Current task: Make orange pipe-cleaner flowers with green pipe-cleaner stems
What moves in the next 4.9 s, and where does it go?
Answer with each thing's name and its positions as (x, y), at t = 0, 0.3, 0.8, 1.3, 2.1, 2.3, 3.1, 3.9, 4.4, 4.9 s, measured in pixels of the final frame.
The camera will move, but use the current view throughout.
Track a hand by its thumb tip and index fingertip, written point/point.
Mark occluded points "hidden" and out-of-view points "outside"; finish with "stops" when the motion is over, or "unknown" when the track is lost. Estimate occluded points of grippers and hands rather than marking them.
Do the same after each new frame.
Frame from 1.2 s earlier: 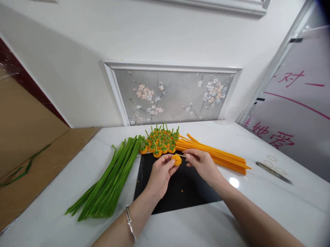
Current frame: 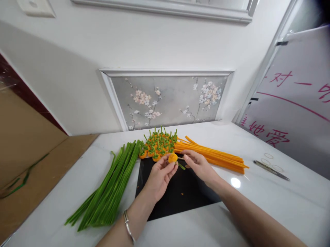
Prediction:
orange pipe-cleaner flower with green stem: (174, 159) (171, 157) (170, 154) (171, 153) (148, 158) (150, 160) (155, 156) stops
thin wooden stick: (181, 158) (190, 158) stops
left hand: (175, 164)/(172, 155) (169, 160)/(167, 156) (175, 158)/(175, 158) (176, 154)/(176, 156) (178, 161)/(180, 156) (177, 162)/(178, 157) (178, 157)/(178, 161) (185, 158)/(186, 163) (185, 159)/(186, 164) (184, 160)/(185, 155)
right hand: (183, 156)/(180, 154) (177, 164)/(179, 170) (175, 163)/(176, 171) (175, 160)/(177, 169) (149, 153)/(148, 156) (148, 155)/(148, 157) (192, 148)/(189, 149) (196, 153)/(195, 154) (202, 153)/(197, 151) (202, 146)/(201, 149)

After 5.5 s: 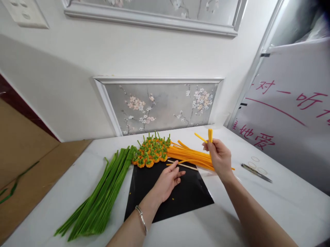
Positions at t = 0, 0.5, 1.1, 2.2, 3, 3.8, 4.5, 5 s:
pair of orange pipe cleaners: (210, 141) (198, 145) (213, 138) (187, 193) (180, 199) (171, 170) (165, 173) (167, 170)
left hand: (179, 169)/(179, 161) (179, 169)/(180, 162) (190, 173)/(193, 161) (165, 159)/(168, 159) (172, 171)/(173, 175) (172, 171)/(173, 173) (168, 168)/(168, 175) (170, 170)/(170, 176)
right hand: (209, 143)/(206, 145) (196, 146)/(194, 147) (214, 142)/(208, 141) (174, 169)/(175, 177) (171, 168)/(174, 171) (171, 171)/(171, 170) (174, 173)/(164, 172) (175, 171)/(166, 170)

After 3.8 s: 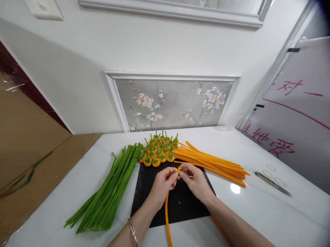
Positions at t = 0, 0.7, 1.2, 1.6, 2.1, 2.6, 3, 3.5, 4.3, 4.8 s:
left hand: (181, 172)/(180, 174) (176, 169)/(175, 176) (178, 171)/(178, 177) (178, 172)/(178, 183) (179, 173)/(180, 179) (180, 176)/(179, 182) (180, 177)/(185, 181) (179, 173)/(175, 178) (178, 177)/(182, 178) (182, 178)/(181, 184)
right hand: (179, 171)/(178, 171) (182, 174)/(172, 173) (183, 172)/(174, 170) (183, 176)/(173, 170) (184, 173)/(178, 172) (182, 174)/(180, 177) (183, 174)/(185, 183) (182, 174)/(178, 175) (183, 174)/(185, 181) (185, 172)/(180, 176)

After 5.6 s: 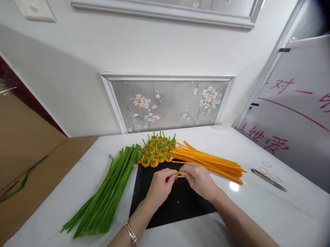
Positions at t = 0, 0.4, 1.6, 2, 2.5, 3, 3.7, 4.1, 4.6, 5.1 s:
pair of orange pipe cleaners: (178, 174) (179, 175) (178, 175) (178, 175) (179, 174) (179, 173) (194, 161) (202, 157) (240, 181) (243, 180)
left hand: (175, 174)/(180, 179) (175, 175)/(181, 175) (175, 175)/(180, 176) (174, 176)/(178, 178) (174, 175)/(179, 182) (176, 179)/(179, 178) (177, 179)/(181, 174) (168, 163)/(174, 165) (175, 178)/(176, 180) (178, 173)/(177, 179)
right hand: (183, 172)/(180, 177) (181, 177)/(183, 182) (183, 173)/(181, 179) (186, 176)/(182, 178) (186, 173)/(183, 176) (185, 170)/(184, 174) (164, 197)/(160, 198) (177, 183)/(175, 183) (185, 170)/(182, 168) (182, 177)/(181, 174)

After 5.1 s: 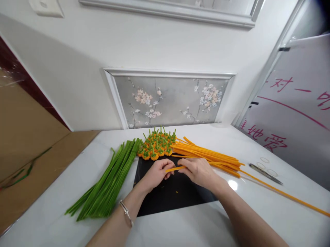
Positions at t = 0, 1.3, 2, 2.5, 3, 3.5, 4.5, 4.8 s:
thin wooden stick: hidden (189, 156) (184, 153) (186, 159) (178, 167) (185, 175) (195, 161) (189, 160)
pair of orange pipe cleaners: (239, 170) (239, 171) (235, 171) (230, 171) (233, 176) (230, 175) (228, 174) (232, 177)
left hand: (176, 164)/(175, 170) (180, 164)/(175, 175) (176, 164)/(177, 167) (175, 166)/(176, 171) (174, 169)/(174, 178) (177, 177)/(178, 181) (181, 172)/(183, 173) (177, 168)/(180, 169)
right hand: (180, 168)/(179, 166) (183, 164)/(181, 169) (182, 166)/(176, 166) (180, 172)/(181, 178) (185, 168)/(184, 172) (181, 167)/(181, 166) (193, 175)/(184, 169) (186, 160)/(187, 167)

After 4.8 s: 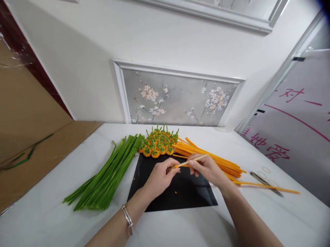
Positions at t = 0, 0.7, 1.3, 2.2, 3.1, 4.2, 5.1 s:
thin wooden stick: (191, 161) (182, 158) (191, 177) (182, 166) (180, 161) (168, 163) (176, 160)
pair of orange pipe cleaners: (235, 183) (231, 180) (232, 175) (222, 175) (222, 175) (218, 171) (220, 171)
left hand: (178, 168)/(181, 169) (173, 165)/(174, 163) (177, 175)/(181, 177) (172, 167)/(175, 166) (168, 164)/(173, 158) (165, 165)/(168, 163) (165, 163)/(169, 158)
right hand: (189, 161)/(189, 168) (183, 173)/(187, 181) (185, 165)/(185, 165) (181, 175)/(183, 180) (175, 169)/(179, 178) (171, 162)/(171, 164) (175, 176)/(180, 180)

